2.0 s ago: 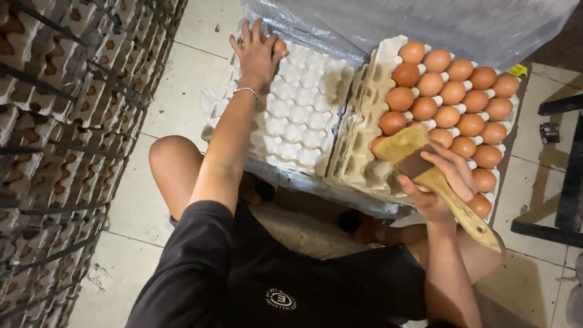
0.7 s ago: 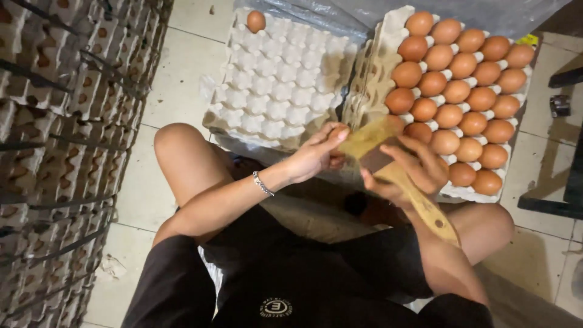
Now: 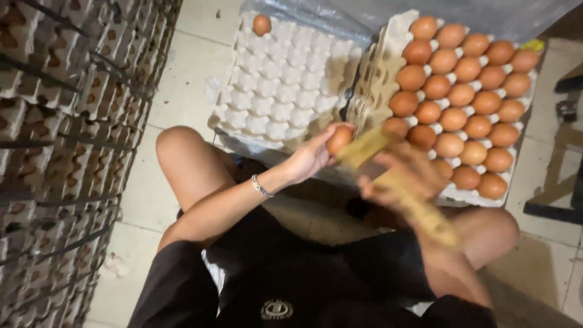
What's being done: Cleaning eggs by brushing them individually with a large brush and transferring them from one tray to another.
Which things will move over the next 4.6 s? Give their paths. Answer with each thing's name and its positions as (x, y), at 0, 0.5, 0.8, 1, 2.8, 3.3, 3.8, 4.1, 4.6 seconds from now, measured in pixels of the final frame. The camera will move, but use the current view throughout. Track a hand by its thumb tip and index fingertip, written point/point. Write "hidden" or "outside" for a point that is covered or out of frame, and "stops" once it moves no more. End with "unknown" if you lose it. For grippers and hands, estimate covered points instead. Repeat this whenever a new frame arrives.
wide wooden-handled brush: (392, 179) (402, 177) (396, 176) (404, 175) (374, 197) (374, 196) (380, 191) (392, 179) (379, 185)
left hand: (334, 126)/(352, 124) (344, 135)/(360, 127) (341, 136)/(357, 127) (349, 140)/(359, 129) (340, 143)/(350, 128) (343, 142)/(353, 134) (343, 138)/(356, 134) (336, 137)/(353, 139) (325, 129)/(349, 136)
right hand: (356, 192)/(369, 167) (362, 151)/(351, 151) (367, 172)/(387, 154) (395, 157)/(373, 168) (367, 190)/(372, 176) (348, 203)/(362, 174) (350, 197)/(365, 172) (362, 170)/(351, 179) (377, 162)/(405, 155)

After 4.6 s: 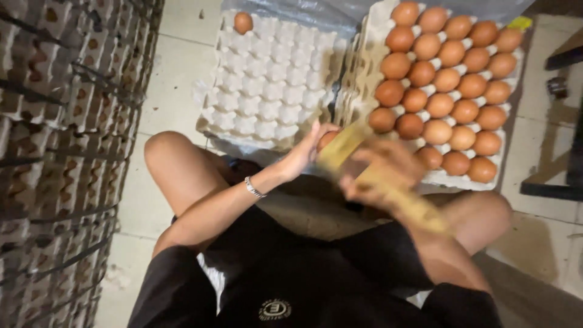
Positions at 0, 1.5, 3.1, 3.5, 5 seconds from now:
wide wooden-handled brush: (373, 177) (363, 190) (369, 185) (393, 165) (385, 174)
left hand: (318, 124)/(343, 129) (331, 133)/(346, 130) (334, 132)/(348, 125) (329, 132)/(344, 122) (329, 129)/(346, 118)
right hand: (371, 154)/(398, 145) (365, 165)/(357, 166) (345, 189)/(357, 159) (372, 165)/(357, 181) (354, 173)/(371, 149)

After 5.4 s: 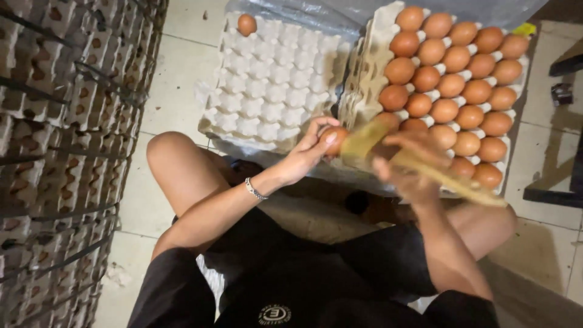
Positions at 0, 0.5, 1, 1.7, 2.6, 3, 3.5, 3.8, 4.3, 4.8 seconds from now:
wide wooden-handled brush: (408, 159) (423, 152) (415, 142) (408, 142) (410, 141) (410, 143) (411, 136) (409, 137) (410, 144) (405, 142)
brown egg: (334, 140) (337, 146) (328, 138) (325, 138) (327, 138) (330, 138) (329, 138) (327, 138) (325, 138) (321, 140)
left hand: (329, 136)/(336, 122) (344, 160)/(342, 126) (342, 152)/(329, 116) (336, 149)/(330, 120) (337, 149)/(331, 116) (337, 147)/(334, 117) (338, 149)/(334, 118) (337, 149)/(334, 119) stops
right hand: (368, 176)/(378, 150) (393, 157)/(398, 141) (381, 140)/(385, 126) (372, 141)/(376, 126) (380, 138)/(377, 125) (379, 141)/(377, 128) (379, 135)/(387, 121) (376, 138)/(380, 124) (373, 137)/(376, 131) (368, 141)/(375, 126)

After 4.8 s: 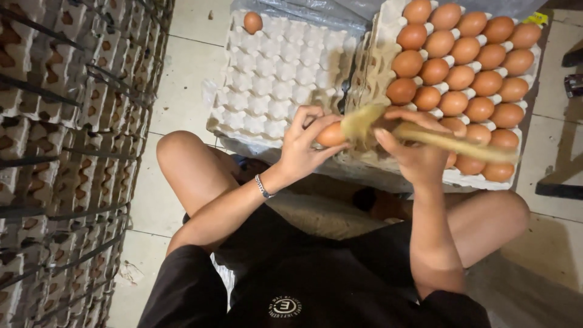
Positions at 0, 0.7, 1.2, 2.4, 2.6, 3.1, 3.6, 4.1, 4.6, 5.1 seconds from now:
wide wooden-handled brush: (417, 135) (415, 134) (424, 140) (425, 131) (427, 130) (429, 140) (423, 140) (413, 135) (414, 134) (421, 140)
brown egg: (332, 134) (330, 132) (338, 136) (340, 136) (340, 135) (342, 141) (338, 135) (330, 142) (331, 138) (332, 142)
left hand: (345, 141)/(339, 115) (347, 143)/(335, 117) (348, 144)/(339, 111) (346, 145)/(348, 116) (347, 145)/(349, 116) (347, 149)/(348, 120) (345, 143)/(343, 114) (346, 148)/(340, 123) (336, 152)/(337, 121) (343, 156)/(335, 128)
right hand: (379, 134)/(386, 119) (379, 128)/(387, 116) (391, 134)/(391, 122) (390, 138)/(393, 119) (388, 139)/(394, 122) (390, 138)/(394, 123) (394, 143)/(389, 129) (380, 136)/(381, 130) (384, 137)/(384, 123) (387, 140)/(384, 127)

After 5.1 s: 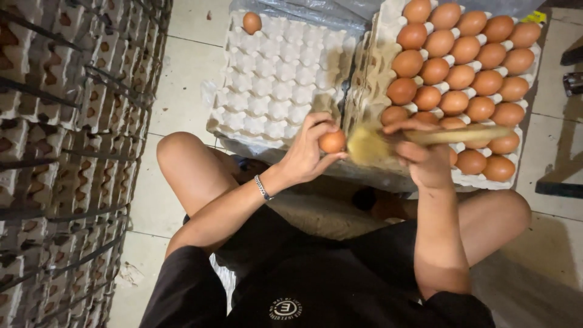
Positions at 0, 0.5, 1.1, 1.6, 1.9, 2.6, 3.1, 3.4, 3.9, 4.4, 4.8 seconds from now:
wide wooden-handled brush: (422, 138) (417, 138) (419, 134) (420, 140) (421, 135) (409, 134) (408, 138) stops
left hand: (344, 155)/(336, 127) (344, 158)/(331, 131) (348, 159)/(337, 129) (351, 153)/(340, 130) (351, 157)/(344, 134) (342, 151)/(329, 131) (344, 156)/(330, 134) (346, 161)/(326, 138) (345, 159)/(330, 136) (342, 160)/(322, 140) (341, 163)/(321, 142)
right hand: (388, 139)/(385, 125) (400, 136)/(386, 125) (392, 133)/(389, 117) (392, 128)/(398, 114) (394, 129)/(405, 121) (388, 136)/(381, 122) (391, 137)/(379, 123) (404, 134)/(380, 125) (383, 137)/(379, 122) (391, 137)/(378, 123) (399, 137)/(382, 124)

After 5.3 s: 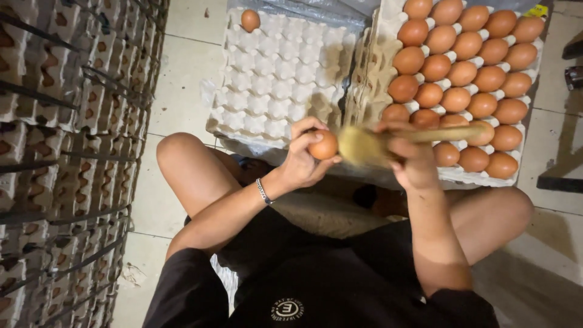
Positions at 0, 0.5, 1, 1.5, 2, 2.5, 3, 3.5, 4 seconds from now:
wide wooden-handled brush: (406, 138) (406, 145) (415, 138) (413, 133) (414, 143) (411, 140) (403, 140) (401, 144) (466, 139)
brown egg: (322, 144) (327, 148) (336, 141) (334, 138) (338, 146) (334, 146) (320, 140) (321, 143) (325, 137)
left hand: (339, 159)/(319, 139) (341, 160)/(322, 142) (348, 160)/(333, 124) (348, 155)/(325, 108) (350, 154)/(340, 128) (351, 158)/(342, 124) (345, 156)/(331, 125) (339, 175)/(326, 128) (340, 153)/(321, 124)
right hand: (386, 139)/(376, 124) (401, 135)/(383, 128) (420, 132)/(403, 120) (388, 133)/(391, 113) (386, 137)/(395, 116) (409, 139)/(384, 128) (383, 141)/(371, 129) (390, 141)/(376, 127) (445, 140)/(443, 118)

